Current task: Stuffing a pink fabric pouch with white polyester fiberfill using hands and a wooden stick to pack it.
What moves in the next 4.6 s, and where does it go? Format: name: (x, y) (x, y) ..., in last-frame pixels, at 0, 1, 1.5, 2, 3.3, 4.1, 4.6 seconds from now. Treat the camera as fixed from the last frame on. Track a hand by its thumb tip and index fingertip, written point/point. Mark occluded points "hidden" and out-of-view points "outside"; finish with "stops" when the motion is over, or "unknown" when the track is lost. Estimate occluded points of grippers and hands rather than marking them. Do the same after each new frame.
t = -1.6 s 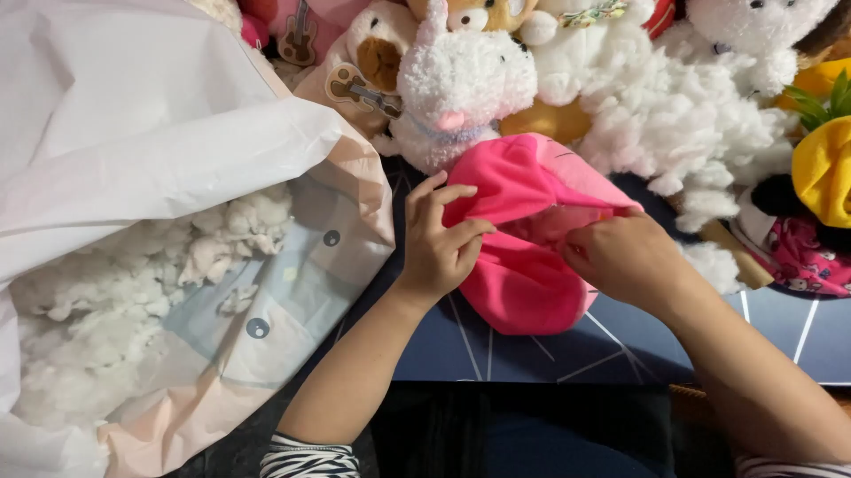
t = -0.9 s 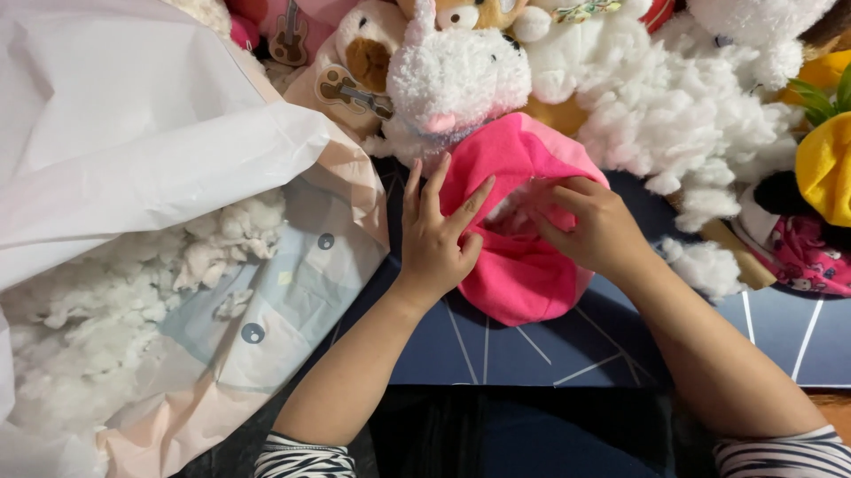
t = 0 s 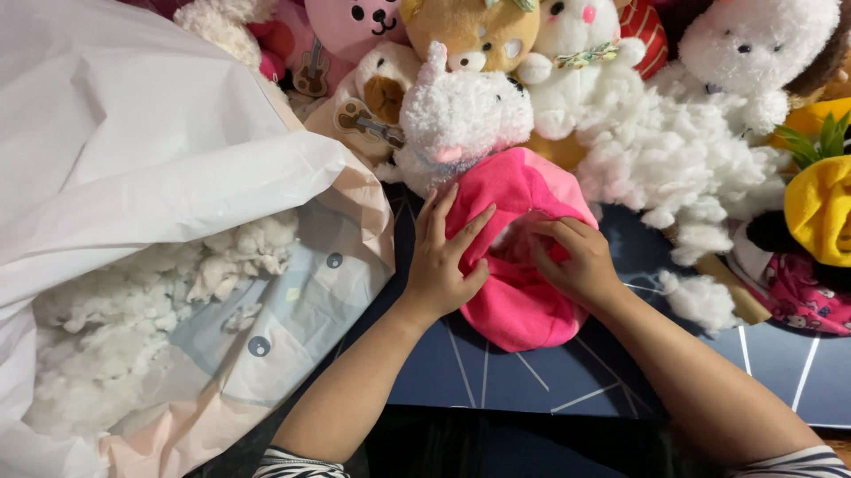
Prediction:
clump of white fiberfill: hidden hidden hidden hidden (663, 174) (542, 245) (540, 244)
left hand: (482, 260)/(495, 208) (492, 255)/(491, 218) (476, 255)/(486, 208) (482, 255)/(484, 203) (477, 258)/(481, 204) stops
right hand: (526, 242)/(524, 228) (512, 250)/(510, 242) (523, 252)/(523, 249) (530, 247)/(529, 247) (650, 183)/(652, 157) (550, 252)/(560, 222) (547, 253)/(559, 220)

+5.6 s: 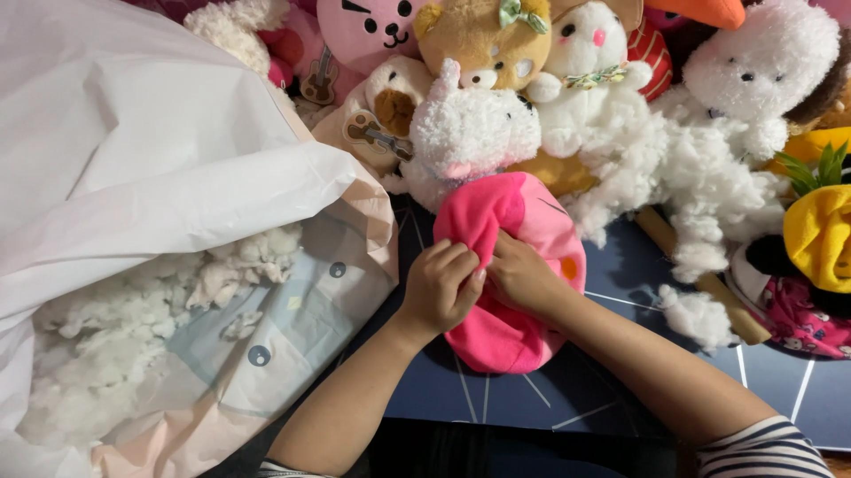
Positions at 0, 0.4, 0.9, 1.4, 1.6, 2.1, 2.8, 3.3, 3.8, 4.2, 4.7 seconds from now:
pink fabric pouch: (509, 270) (509, 269) (510, 270) (518, 253) (512, 259) (501, 263) (508, 262) (509, 266) stops
left hand: (483, 272)/(473, 281) (516, 315)/(504, 316) (490, 272)/(480, 279) (541, 323)/(528, 326) (512, 282)/(500, 284) (510, 295)/(491, 301) (507, 287)/(489, 294) (498, 284)/(483, 296) (497, 282)/(484, 299) (495, 274)/(483, 285) (480, 262)/(472, 264)
right hand: (473, 271)/(471, 255) (490, 283)/(485, 261) (508, 297)/(517, 288) (497, 295)/(499, 290) (506, 295)/(509, 291) (541, 310)/(544, 308) (505, 295)/(509, 296) (490, 301)/(499, 288) (498, 286)/(501, 272) (663, 181)/(674, 164) (689, 188)/(697, 178)

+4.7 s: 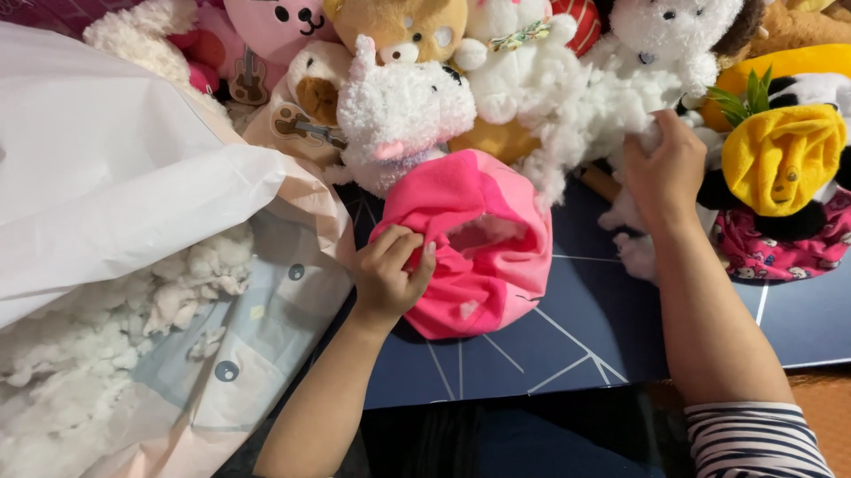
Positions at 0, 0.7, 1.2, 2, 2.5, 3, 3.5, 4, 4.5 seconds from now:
pink fabric pouch: (465, 244) (481, 240) (481, 243) (480, 244) (479, 244) (479, 241) (483, 242) (487, 250) (500, 274)
wooden stick: (601, 182) (601, 182) (601, 182) (601, 182) (601, 182) (601, 182) (601, 182) (601, 182) (726, 217)
clump of white fiberfill: (648, 133) (667, 103) (677, 95) (657, 121) (581, 199) hidden hidden hidden hidden
left hand: (429, 243)/(424, 246) (439, 241)/(448, 239) (439, 244)/(441, 244) (435, 243)/(436, 243) (435, 244)/(433, 240) (463, 265)/(457, 264) (445, 261)/(456, 247) (448, 262)/(429, 197) (453, 269)/(425, 196)
right hand: (634, 137)/(641, 126) (681, 130)/(701, 108) (625, 116)/(720, 72) (664, 122)/(668, 119) (608, 195)/(617, 212) (480, 245)/(490, 238) (496, 251)/(498, 243) (704, 258)/(712, 241) (779, 252)/(791, 229)

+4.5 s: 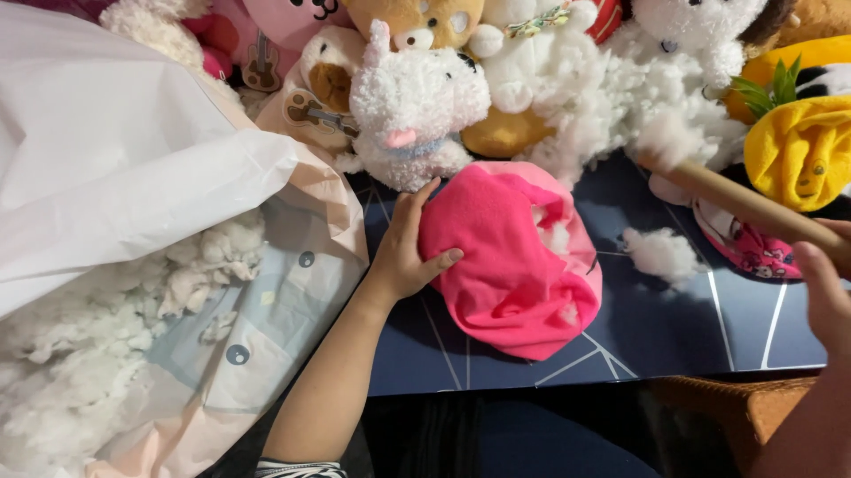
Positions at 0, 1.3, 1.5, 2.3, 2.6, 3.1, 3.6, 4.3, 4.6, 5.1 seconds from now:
pink fabric pouch: (511, 259) (494, 247) (502, 250) (495, 242) (498, 244) (495, 251) (499, 236) (499, 239) (500, 235) (491, 235)
wooden stick: (745, 206) (582, 178) (548, 204) (583, 188) (594, 196) (549, 229) (564, 213) (548, 227) (582, 192) (538, 244)
left hand: (463, 253)/(436, 179) (442, 224)/(423, 167) (453, 234)/(457, 193) (445, 232)/(433, 186) (457, 247)/(438, 182) (460, 237)/(436, 183) (468, 246)/(445, 173) (461, 224)/(458, 181) (440, 211)/(438, 177) (447, 216)/(433, 180)
right hand: (798, 243)/(812, 220) (617, 155)/(615, 162) (539, 201)/(543, 194) (607, 164)/(616, 173) (608, 170)/(614, 181) (522, 232)/(526, 219) (544, 206)/(551, 199) (526, 223)/(527, 212) (597, 170)/(601, 172) (514, 245)/(522, 232)

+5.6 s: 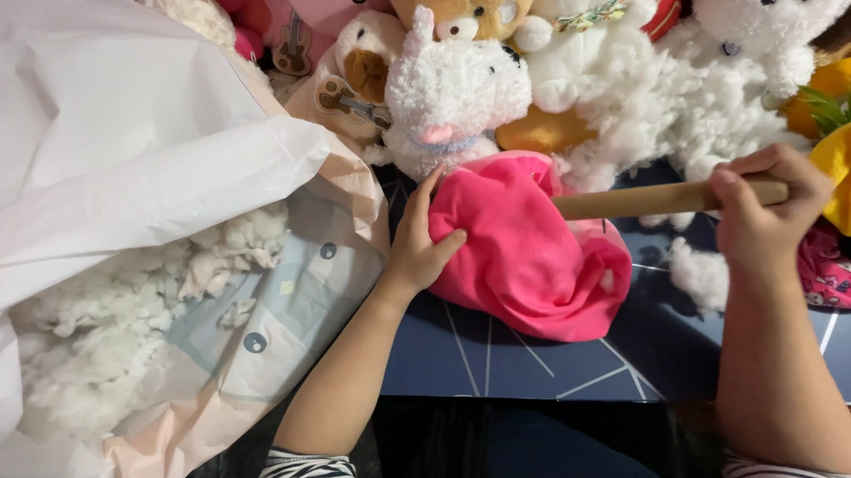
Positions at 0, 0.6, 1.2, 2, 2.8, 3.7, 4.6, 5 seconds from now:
pink fabric pouch: (527, 247) (529, 249) (524, 247) (524, 251) (528, 265) (525, 262) stops
wooden stick: (665, 199) (588, 217) (640, 197) (632, 181) (575, 217) (576, 228) (586, 212) (613, 219)
left hand: (461, 232)/(443, 165) (459, 214)/(457, 175) (449, 212)/(447, 176) (450, 221)/(439, 159) (464, 220)/(467, 177) (452, 210)/(454, 179) (449, 217)/(448, 171) (454, 208)/(442, 169)
right hand: (721, 173)/(726, 174) (567, 221)/(579, 207) (668, 171)/(686, 176) (695, 165)/(696, 175) (582, 209)/(579, 202) (576, 218)/(579, 220) (623, 199)/(622, 203) (648, 198)/(654, 204)

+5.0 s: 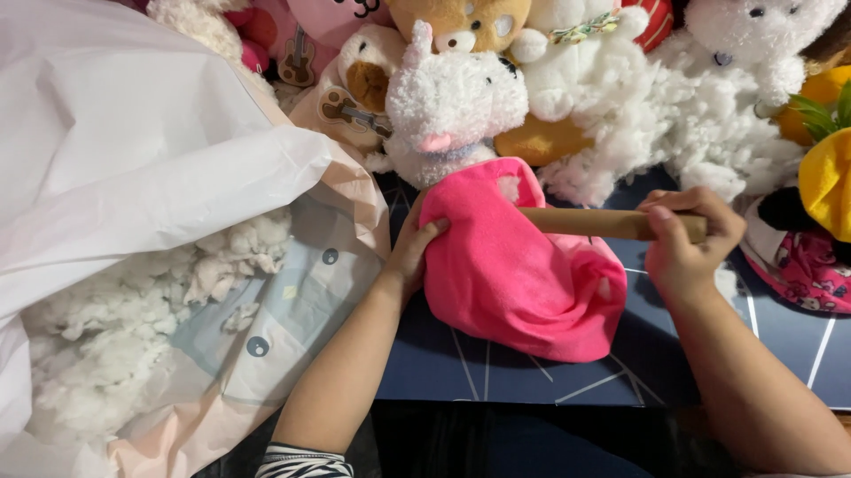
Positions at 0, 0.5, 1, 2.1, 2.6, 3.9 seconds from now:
wooden stick: (610, 223) (563, 213) (605, 213) (603, 197) (581, 221) (628, 205)
left hand: (454, 213)/(442, 175) (444, 212)/(445, 179) (445, 213)/(447, 176) (446, 223)/(452, 182) (460, 221)/(461, 177) (451, 219)/(430, 175)
right hand: (644, 202)/(650, 209) (612, 209)/(609, 208) (673, 209)/(675, 213) (653, 181)/(669, 191) (601, 213)/(603, 206) (662, 180)/(672, 156)

